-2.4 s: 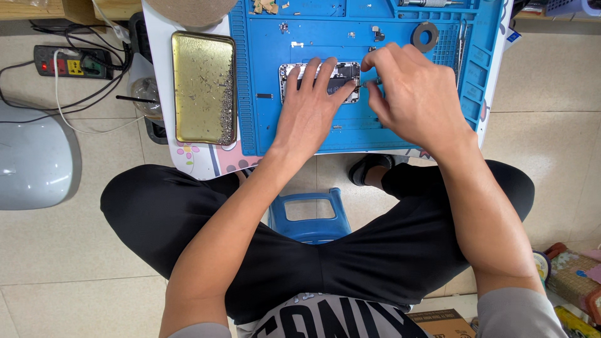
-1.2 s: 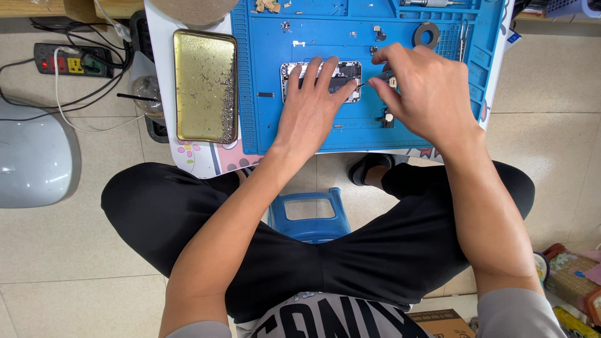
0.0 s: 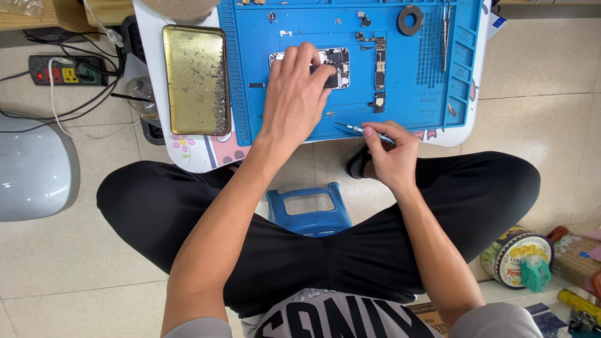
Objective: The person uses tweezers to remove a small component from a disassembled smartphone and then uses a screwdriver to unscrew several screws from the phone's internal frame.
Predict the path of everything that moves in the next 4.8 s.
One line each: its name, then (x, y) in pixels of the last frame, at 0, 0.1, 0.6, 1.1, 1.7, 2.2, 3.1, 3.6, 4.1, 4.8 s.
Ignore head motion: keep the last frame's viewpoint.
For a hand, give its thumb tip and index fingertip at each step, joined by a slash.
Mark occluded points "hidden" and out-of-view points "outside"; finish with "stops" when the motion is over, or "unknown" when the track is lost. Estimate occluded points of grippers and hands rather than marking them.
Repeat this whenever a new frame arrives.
blue precision screwdriver: (368, 132) (364, 134) (357, 131) (358, 132) (360, 132) (373, 125) (376, 51) (372, 53) (371, 53) (366, 47)
left hand: (328, 91)/(328, 72) (322, 93)/(318, 90) (305, 146)/(306, 139) (319, 164)/(323, 128) (315, 163)/(322, 130) (320, 161)/(325, 129) (322, 90)/(332, 66) (321, 86)/(332, 66) (319, 88)/(332, 66) (312, 90)/(331, 67)
right hand: (366, 128)/(361, 124) (362, 129)/(357, 127) (356, 127)/(350, 125) (355, 129)/(350, 125) (357, 129)/(354, 126) (374, 120)/(376, 115) (368, 39)/(379, 48) (362, 40)/(374, 50) (359, 38)/(377, 48) (351, 38)/(371, 40)

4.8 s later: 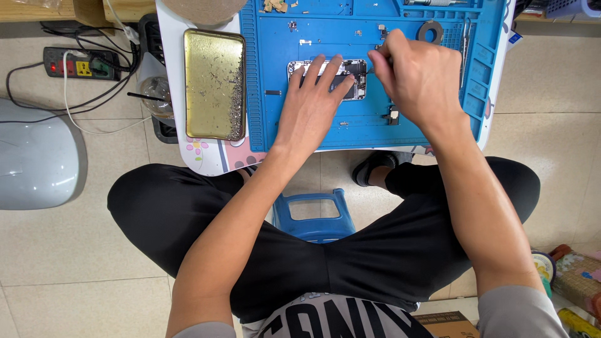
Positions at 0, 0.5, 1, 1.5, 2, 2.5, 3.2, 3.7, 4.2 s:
blue precision screwdriver: (386, 60) (387, 64) (386, 65) (376, 73) (384, 66) stops
right hand: (371, 51)/(391, 54) (380, 44)/(396, 54) (380, 45)/(396, 55) (374, 54)/(409, 77) (370, 63)/(401, 61) (372, 57)/(378, 49) (373, 63)/(384, 49) (372, 66)/(386, 46) (376, 61)/(384, 48)

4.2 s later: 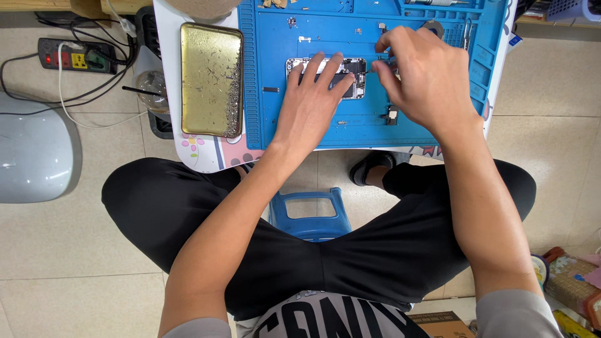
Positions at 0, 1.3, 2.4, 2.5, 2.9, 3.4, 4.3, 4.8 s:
right hand: (377, 60)/(385, 48) (380, 70)/(379, 54) (381, 71)/(387, 56) (383, 71)/(389, 55) (378, 70)/(386, 55) (376, 70)/(384, 55) (378, 69)/(374, 57) (376, 63)/(384, 51)

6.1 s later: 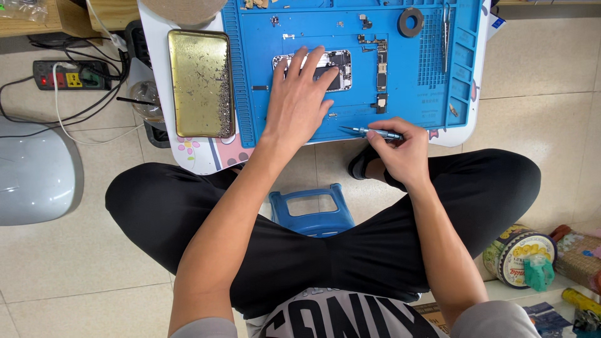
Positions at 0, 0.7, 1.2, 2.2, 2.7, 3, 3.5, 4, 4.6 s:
blue precision screwdriver: (375, 132) (370, 132) (368, 131) (368, 131) (383, 125) (394, 96) (385, 44) (378, 48) (378, 46)
left hand: (330, 102)/(334, 69) (334, 112)/(336, 63) (336, 114)/(336, 61) (338, 122)/(337, 64) (332, 109)/(333, 66) (328, 94)/(331, 55) (316, 91)/(337, 63) (319, 94)/(343, 66) (319, 93)/(343, 66)
right hand: (369, 132)/(368, 126) (365, 131)/(364, 126) (365, 131)/(362, 125) (368, 132)/(363, 126) (379, 121)/(376, 118) (392, 92)/(395, 93) (381, 34)/(386, 40) (369, 39)/(376, 45) (370, 37)/(377, 43)

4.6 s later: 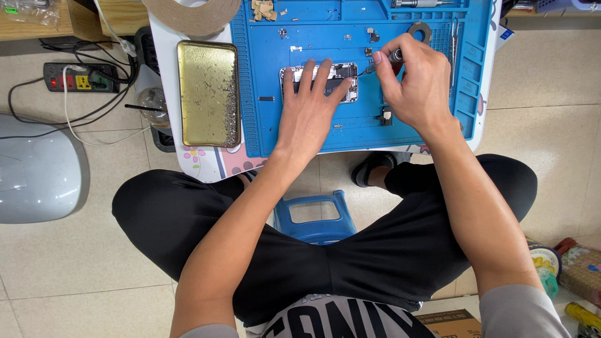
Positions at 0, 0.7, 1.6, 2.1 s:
right hand: (376, 53)/(383, 59) (375, 53)/(382, 59) (372, 61)/(382, 64) (367, 62)/(383, 62)

